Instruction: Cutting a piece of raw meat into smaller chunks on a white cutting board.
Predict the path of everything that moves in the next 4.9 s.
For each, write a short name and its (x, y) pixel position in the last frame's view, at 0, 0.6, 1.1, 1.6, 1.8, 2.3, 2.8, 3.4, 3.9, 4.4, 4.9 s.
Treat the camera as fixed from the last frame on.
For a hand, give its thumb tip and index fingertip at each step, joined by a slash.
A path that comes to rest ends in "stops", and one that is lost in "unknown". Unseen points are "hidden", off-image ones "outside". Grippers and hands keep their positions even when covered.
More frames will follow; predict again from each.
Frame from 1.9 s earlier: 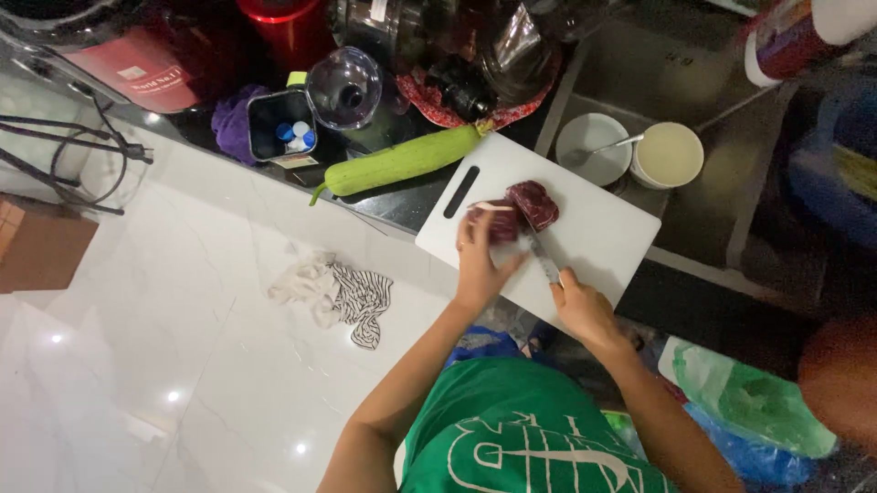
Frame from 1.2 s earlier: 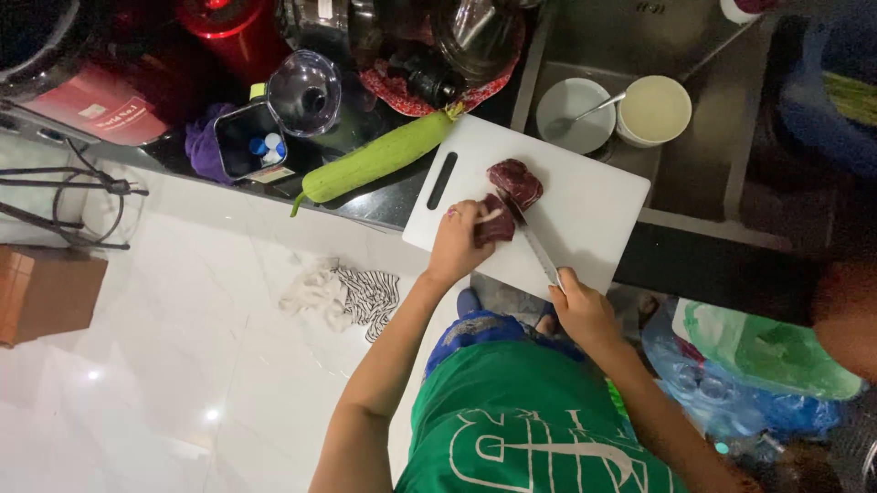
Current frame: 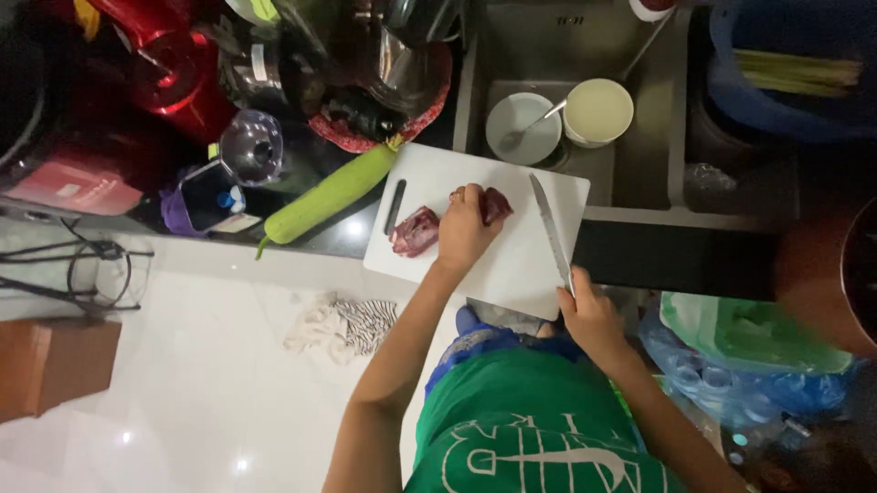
steel kitchen knife: (555, 240) (549, 245) (525, 249) (507, 238) (486, 215) (482, 215) (491, 222) (527, 250) (522, 247) (529, 254) (521, 255)
dark red raw meat chunk: (492, 207) (495, 218) (493, 223) (491, 229) (492, 224) (486, 227) (485, 229) (485, 228) (488, 236) (489, 234) (490, 249)
left hand: (501, 217)/(481, 194) (503, 245)/(488, 219) (498, 239)/(492, 217) (496, 241)/(490, 222) (495, 242)/(489, 224) (489, 241)/(482, 221) (487, 243)/(478, 222) (480, 239)/(472, 222) (487, 246)/(475, 231) (492, 252)/(479, 235) (489, 259)/(480, 245)
right hand: (562, 290)/(572, 272) (576, 282)/(573, 252) (572, 294)/(558, 263) (550, 279)/(541, 257) (524, 254)/(523, 242) (525, 255)/(525, 244) (534, 263)/(539, 259) (550, 281)/(554, 265) (544, 282)/(550, 263) (557, 290)/(561, 272) (547, 297)/(552, 280)

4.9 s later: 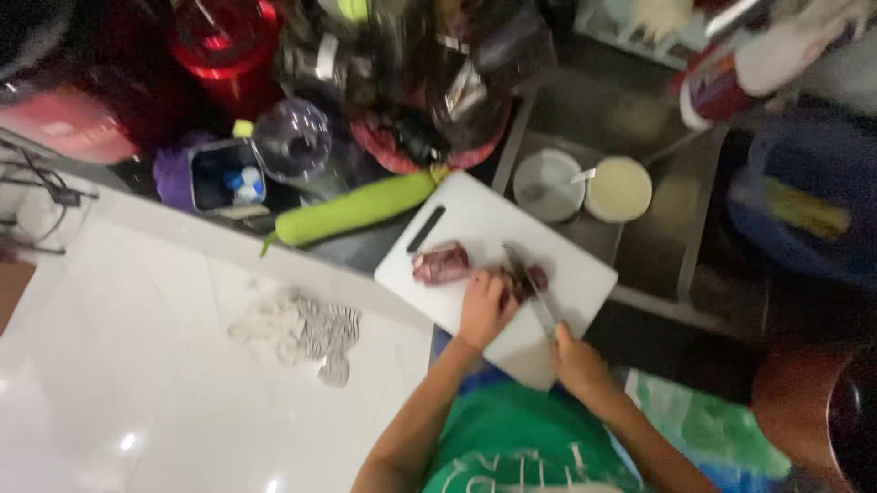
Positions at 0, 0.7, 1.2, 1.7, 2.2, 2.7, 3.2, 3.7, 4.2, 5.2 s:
steel kitchen knife: (534, 294) (540, 301) (525, 289) (535, 301) (539, 304) (526, 287) (510, 251) (516, 268) (526, 292) (528, 285)
dark red raw meat chunk: (514, 285) (514, 276) (517, 272) (519, 270) (518, 271) (514, 273) (511, 268) (511, 273) (512, 275) (508, 262)
left hand: (515, 296)/(510, 281) (514, 287)/(516, 268) (515, 288)/(516, 263) (518, 288)/(518, 263) (517, 287)/(516, 265) (515, 288)/(512, 265) (516, 285)/(512, 262) (513, 283)/(508, 263) stops
right hand: (554, 343)/(561, 327) (559, 353)/(566, 336) (549, 339)/(553, 323) (556, 350)/(562, 346) (555, 347)/(563, 339) (547, 344)/(557, 328) (533, 316)/(539, 296) (539, 324)/(544, 308) (546, 334)/(553, 317) (553, 327)/(556, 310)

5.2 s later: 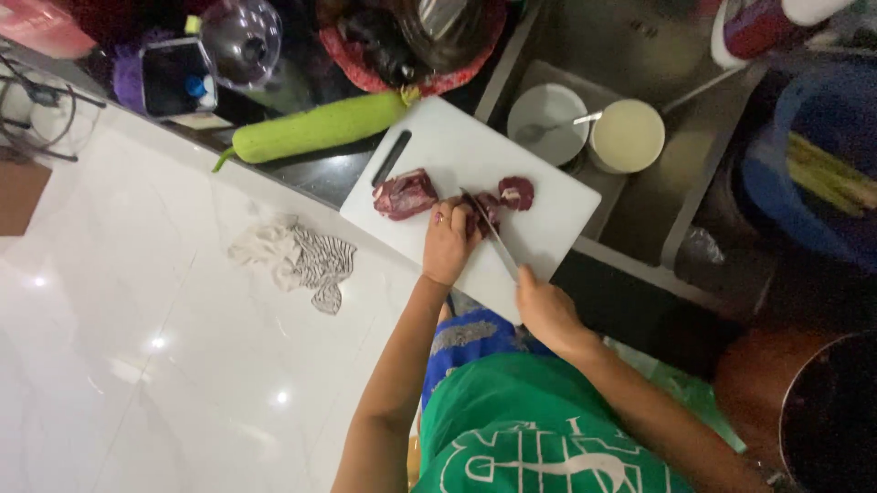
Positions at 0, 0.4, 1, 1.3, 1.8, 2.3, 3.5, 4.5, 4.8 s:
steel kitchen knife: (497, 240) (471, 200) (505, 263) (505, 243) (513, 225) (494, 231) (477, 210) (500, 266) (503, 248)
dark red raw meat chunk: (476, 214) (471, 221) (466, 222) (467, 227) (474, 221) (478, 227) (471, 227) (468, 230) (462, 237)
left hand: (477, 233)/(469, 211) (477, 231)/(467, 212) (473, 233)/(464, 212) (476, 235)/(466, 219) (471, 244)/(470, 214) (472, 244)/(475, 223) (470, 238)/(470, 218) (469, 241)/(460, 225) (468, 245)/(454, 227)
right hand: (516, 285)/(522, 268) (498, 257)/(503, 239) (517, 305)/(525, 285) (514, 294)/(528, 284) (525, 276)/(533, 269) (511, 275)/(522, 264) (497, 262)/(505, 251) (510, 299)/(521, 291) (515, 292)/(528, 281)

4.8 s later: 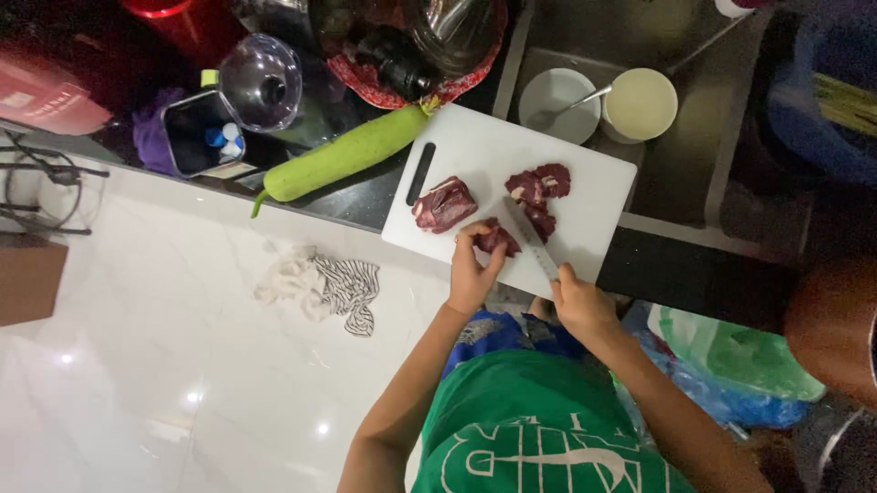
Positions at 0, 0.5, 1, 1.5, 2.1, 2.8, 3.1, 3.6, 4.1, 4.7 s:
steel kitchen knife: (534, 242) (542, 243) (530, 247) (517, 237) (503, 215) (520, 240) (529, 250) (509, 238) (556, 242) (545, 251)
dark red raw meat chunk: (496, 238) (506, 227) (506, 225) (505, 224) (501, 222) (500, 227) (501, 226) (509, 224) (508, 221) (514, 228)
left hand: (502, 246)/(486, 230) (514, 234)/(497, 213) (509, 246)/(507, 227) (502, 242)/(502, 223) (502, 238)/(498, 221) (505, 240)/(494, 226) (501, 250)/(495, 228) (500, 250)/(504, 231) (508, 247)/(505, 223) (510, 250)/(517, 232)
right hand: (555, 285)/(565, 271) (552, 286)/(564, 279) (547, 290)/(558, 282) (535, 283)/(545, 272) (529, 269)/(532, 252) (537, 282)/(545, 265) (548, 295)/(559, 284) (532, 286)/(538, 270) (568, 289)/(578, 281) (561, 289)/(569, 283)

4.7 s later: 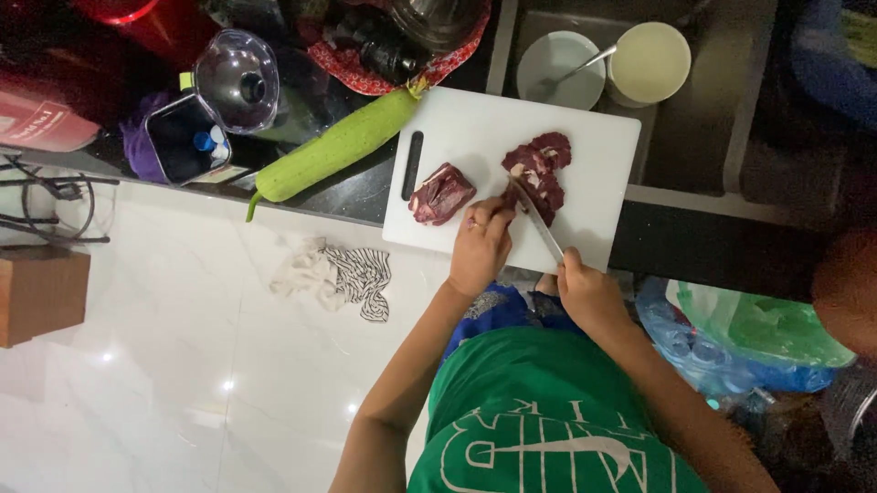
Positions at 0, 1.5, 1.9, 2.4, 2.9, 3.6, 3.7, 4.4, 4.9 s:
steel kitchen knife: (543, 229) (535, 245) (529, 245) (519, 232) (489, 187) (512, 219) (525, 239) (498, 197) (496, 192)
left hand: (501, 230)/(507, 212) (492, 229)/(489, 208) (495, 226)/(492, 209) (493, 225)/(496, 208) (494, 225)/(494, 206) (496, 222)/(493, 202) (496, 221)/(493, 202) (497, 222)/(494, 202) (493, 223)/(491, 210)
right hand: (559, 268)/(567, 261) (554, 289)/(563, 274) (548, 286)/(559, 282) (539, 269)/(548, 267) (514, 244)/(519, 227) (531, 268)/(539, 251) (543, 279)/(550, 264) (525, 245)/(531, 234) (531, 241)/(536, 229)

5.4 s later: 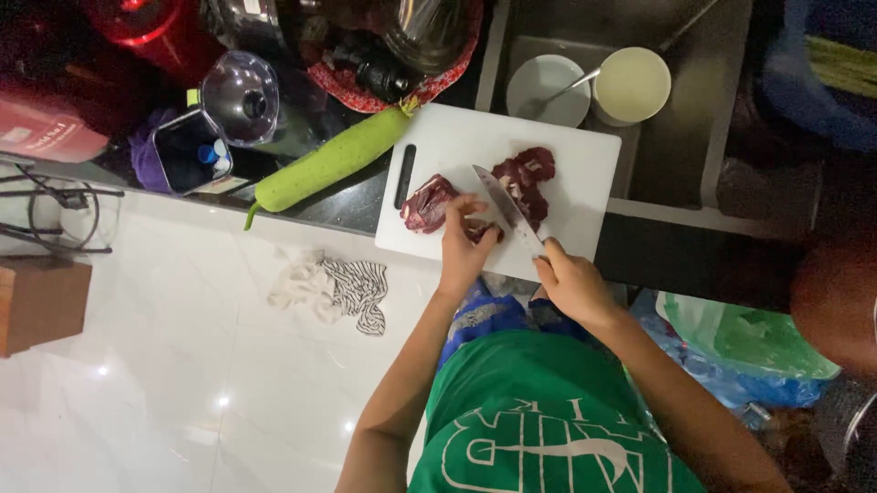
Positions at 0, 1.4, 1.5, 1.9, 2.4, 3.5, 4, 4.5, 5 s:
steel kitchen knife: (513, 212) (573, 231) (565, 235) (526, 253) (512, 257) (527, 257) (565, 238) (559, 273) (540, 254)
dark red raw meat chunk: (482, 231) (492, 209) (491, 214) (484, 227) (478, 227) (481, 199) (507, 186) (516, 216) (512, 222)
left hand: (494, 231)/(476, 200) (496, 227)/(503, 205) (496, 228)/(499, 207) (489, 239)/(473, 216) (473, 244)/(466, 222) (494, 199)/(486, 185) (515, 203)/(518, 187) (503, 230)/(500, 213) (500, 243)/(494, 228)
right hand: (537, 263)/(546, 258) (575, 280)/(578, 282) (569, 284)/(573, 286) (544, 295)/(554, 286) (538, 292)/(547, 284) (558, 305)/(564, 290) (579, 282)/(588, 275) (583, 319)/(592, 309) (559, 297)/(569, 292)

